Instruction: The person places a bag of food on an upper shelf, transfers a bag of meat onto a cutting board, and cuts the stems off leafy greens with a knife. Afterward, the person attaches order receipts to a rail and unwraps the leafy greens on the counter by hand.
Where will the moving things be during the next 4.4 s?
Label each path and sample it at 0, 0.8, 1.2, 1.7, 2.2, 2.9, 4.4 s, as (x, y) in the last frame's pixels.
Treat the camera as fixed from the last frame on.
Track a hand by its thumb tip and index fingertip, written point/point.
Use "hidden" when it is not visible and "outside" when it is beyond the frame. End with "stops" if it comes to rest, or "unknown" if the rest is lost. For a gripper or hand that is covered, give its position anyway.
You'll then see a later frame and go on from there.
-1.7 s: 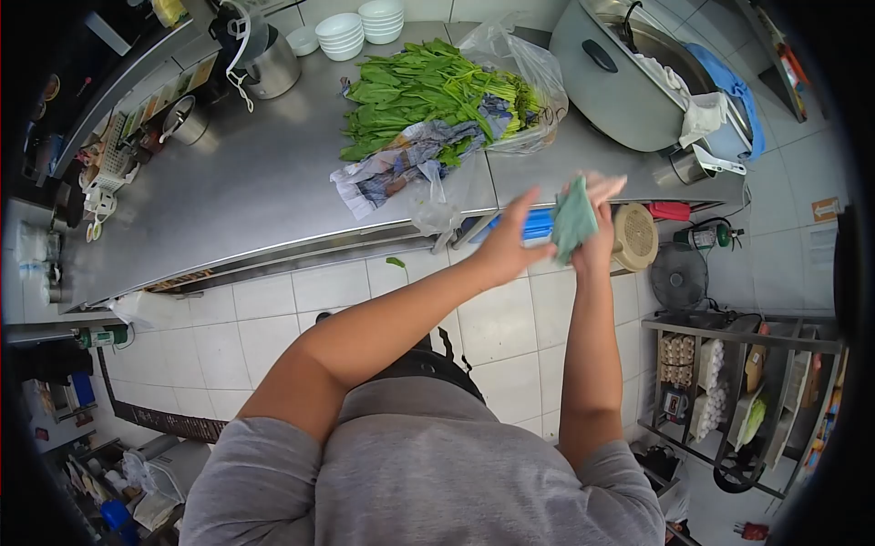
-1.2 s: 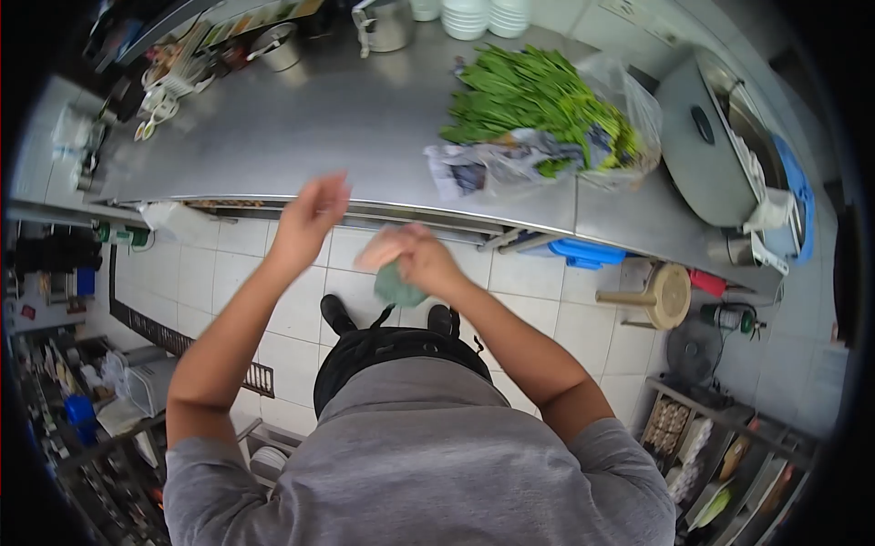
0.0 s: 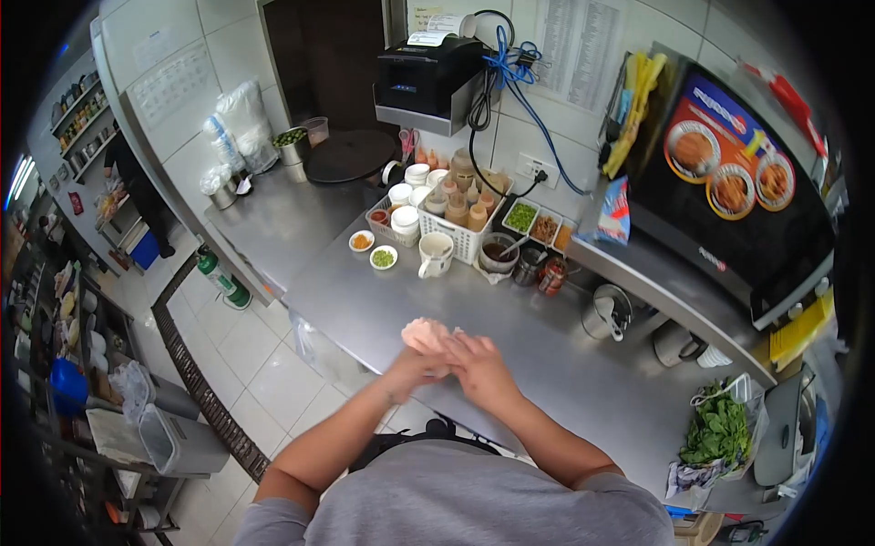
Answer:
pink cloth: (425, 336) (405, 317) stops
white order receipt: (427, 38) (416, 10) (385, 148) (322, 137) (334, 105) (346, 184) (366, 192)
white order receipt: hidden hidden hidden hidden (326, 140) (342, 241) (366, 234)
white order receipt: hidden hidden (392, 18) (426, 14) (384, 87) (331, 218) (360, 203)
left hand: (445, 349)/(441, 335) (413, 18)/outside (354, 157)/(375, 128) (320, 154)/(333, 136) (288, 139)/(342, 153) (339, 171)/(352, 176) (351, 194)/(364, 191)
right hand: (457, 369)/(453, 340) (397, 290)/(411, 279) (371, 170)/(380, 165) (439, 7)/(451, 8) (338, 134)/(349, 116) (350, 238)/(362, 220) (372, 234)/(381, 223)

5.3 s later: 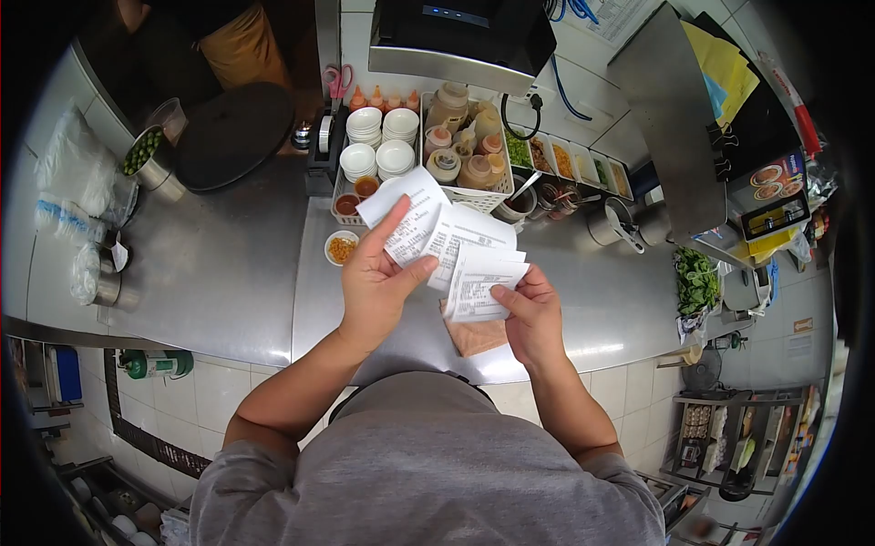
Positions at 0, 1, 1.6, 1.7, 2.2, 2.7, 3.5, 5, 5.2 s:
white order receipt: (485, 287) (675, 187) (715, 187) hidden hidden hidden outside hidden hidden
right hand: (500, 283)/(503, 259) (696, 193)/(704, 159) (735, 196)/(744, 152) unknown

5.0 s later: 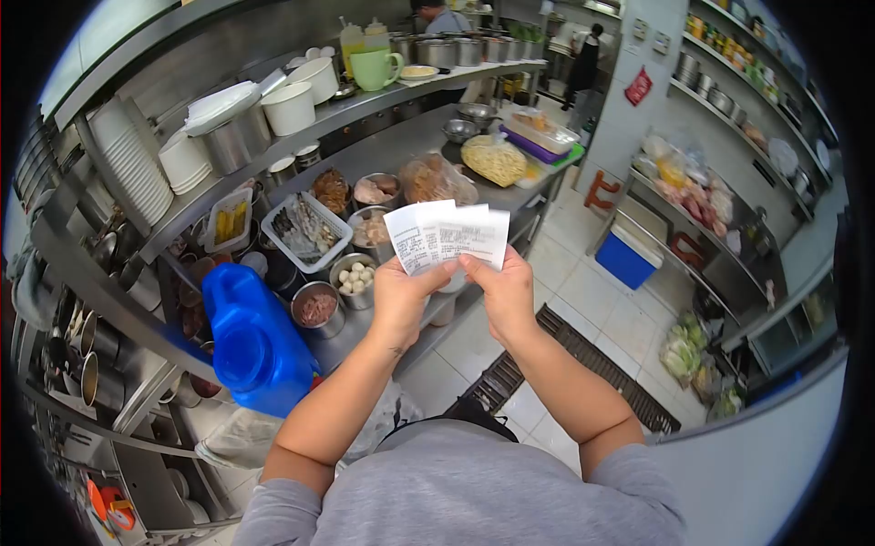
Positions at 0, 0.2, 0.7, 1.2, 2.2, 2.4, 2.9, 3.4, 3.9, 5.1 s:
white order receipt: (409, 235) (372, 175) (387, 72) (403, 54) outside outside outside stops
white order receipt: (436, 216) (391, 149) (412, 56) (426, 44) outside outside outside outside outside outside
white order receipt: (473, 238) (421, 165) (427, 76) (436, 65) (452, 4) (460, 0) outside outside stops
left hand: (448, 262)/(443, 244) (410, 182)/(402, 171) (423, 81)/(404, 74) (439, 66)/(417, 57) (452, 9)/(438, 0) outside outside/(436, 2) outside outside outside
right hand: (464, 254)/(465, 239) (423, 176)/(421, 169) outside outside outside outside outside outside outside outside

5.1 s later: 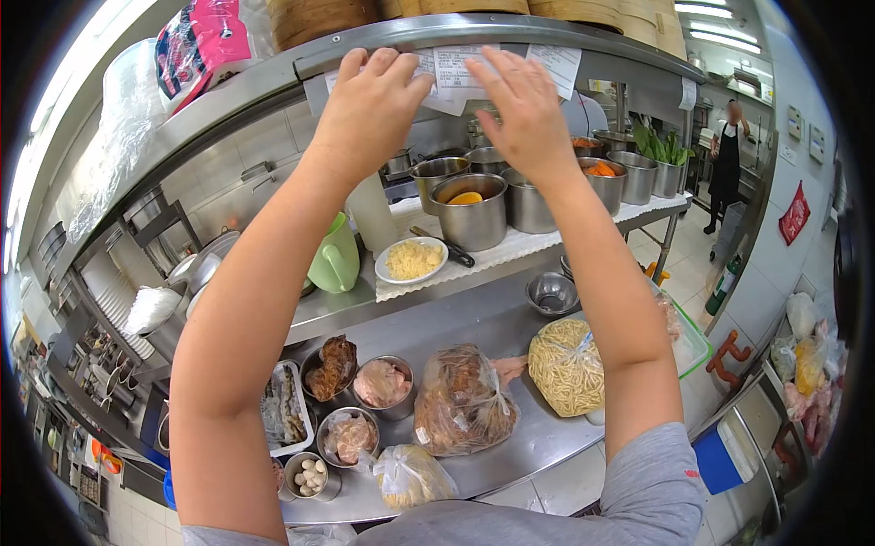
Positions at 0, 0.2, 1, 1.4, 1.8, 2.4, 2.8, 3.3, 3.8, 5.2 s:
white order receipt: (440, 98) (440, 80) (369, 471) (266, 445) (374, 440) (323, 452) (304, 376) (200, 490) hidden hidden
white order receipt: (462, 71) (471, 66) (438, 75) (438, 75) (438, 75) (438, 75) (440, 166) (209, 455) hidden hidden
white order receipt: (555, 70) (555, 70) (505, 63) stops
left hand: (412, 96)/(424, 77) (405, 96)/(423, 81) (320, 459)/(336, 448) (252, 465)/(254, 454) (310, 495)/(310, 490) (318, 464)/(312, 440) (289, 391)/(300, 371) (196, 478)/(199, 460) unknown
right hand: (500, 89)/(485, 60) (492, 91)/(479, 69) (517, 93)/(493, 71) (392, 364)/(385, 355) (399, 434)/(385, 413) (403, 261)/(402, 243) (469, 205)/(471, 203) (236, 450)/(239, 441) unknown

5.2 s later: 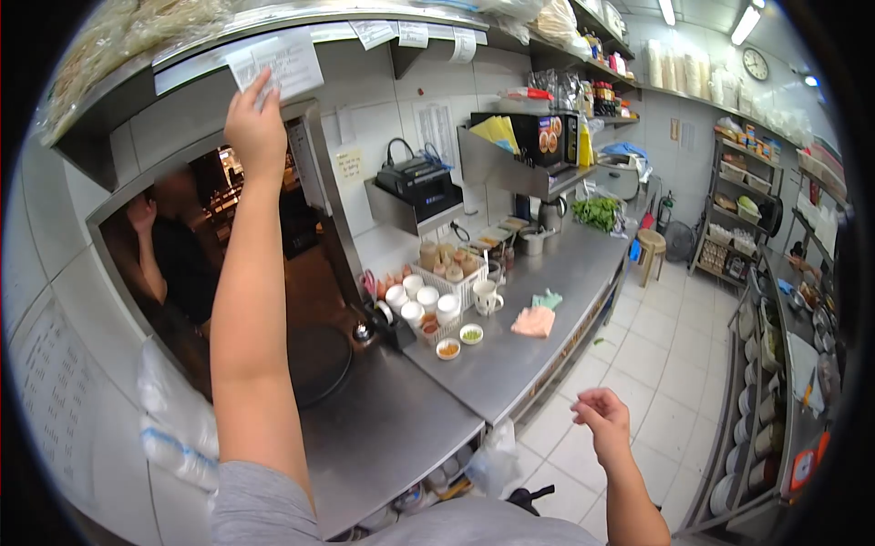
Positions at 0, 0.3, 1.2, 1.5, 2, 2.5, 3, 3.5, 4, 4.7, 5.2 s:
white order receipt: (246, 68) (278, 41) (271, 48) (271, 48) hidden hidden hidden hidden hidden hidden hidden
white order receipt: (288, 64) (309, 41) (304, 41) (304, 41) hidden hidden hidden hidden hidden hidden hidden
white order receipt: (413, 34) (413, 34) (497, 212) (446, 474) outside hidden hidden hidden hidden hidden hidden
left hand: (272, 87)/(268, 68) (304, 47)/(298, 40) (473, 210)/(471, 208) (445, 488)/(430, 483) outside unknown
right hand: (580, 402)/(583, 394) (582, 295)/(581, 292) (514, 317)/(507, 316) (484, 390)/(469, 392) outside outside unknown

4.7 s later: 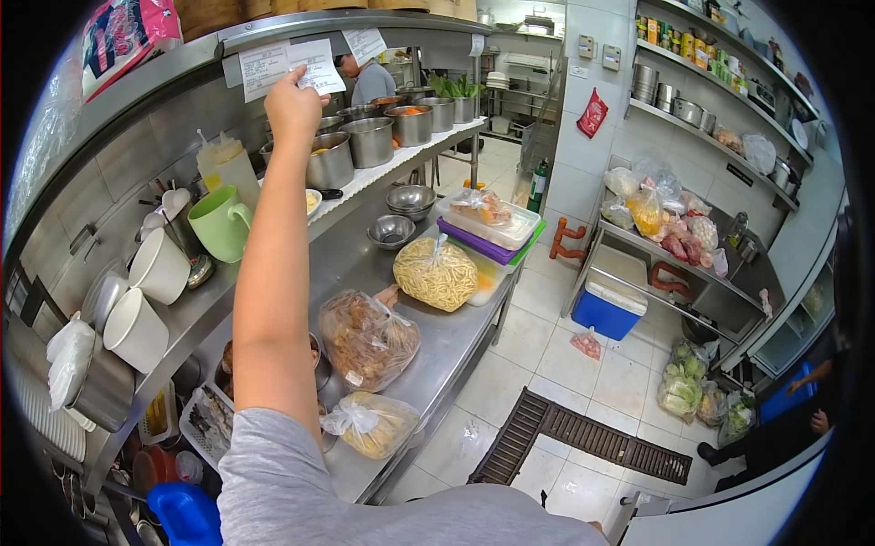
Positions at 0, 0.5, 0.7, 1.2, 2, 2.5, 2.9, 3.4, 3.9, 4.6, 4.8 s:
left hand: (310, 86)/(308, 66) (522, 199)/(504, 158) (597, 486)/(609, 468) unknown
right hand: (568, 538)/(564, 527) (552, 540)/(555, 545) outside unknown

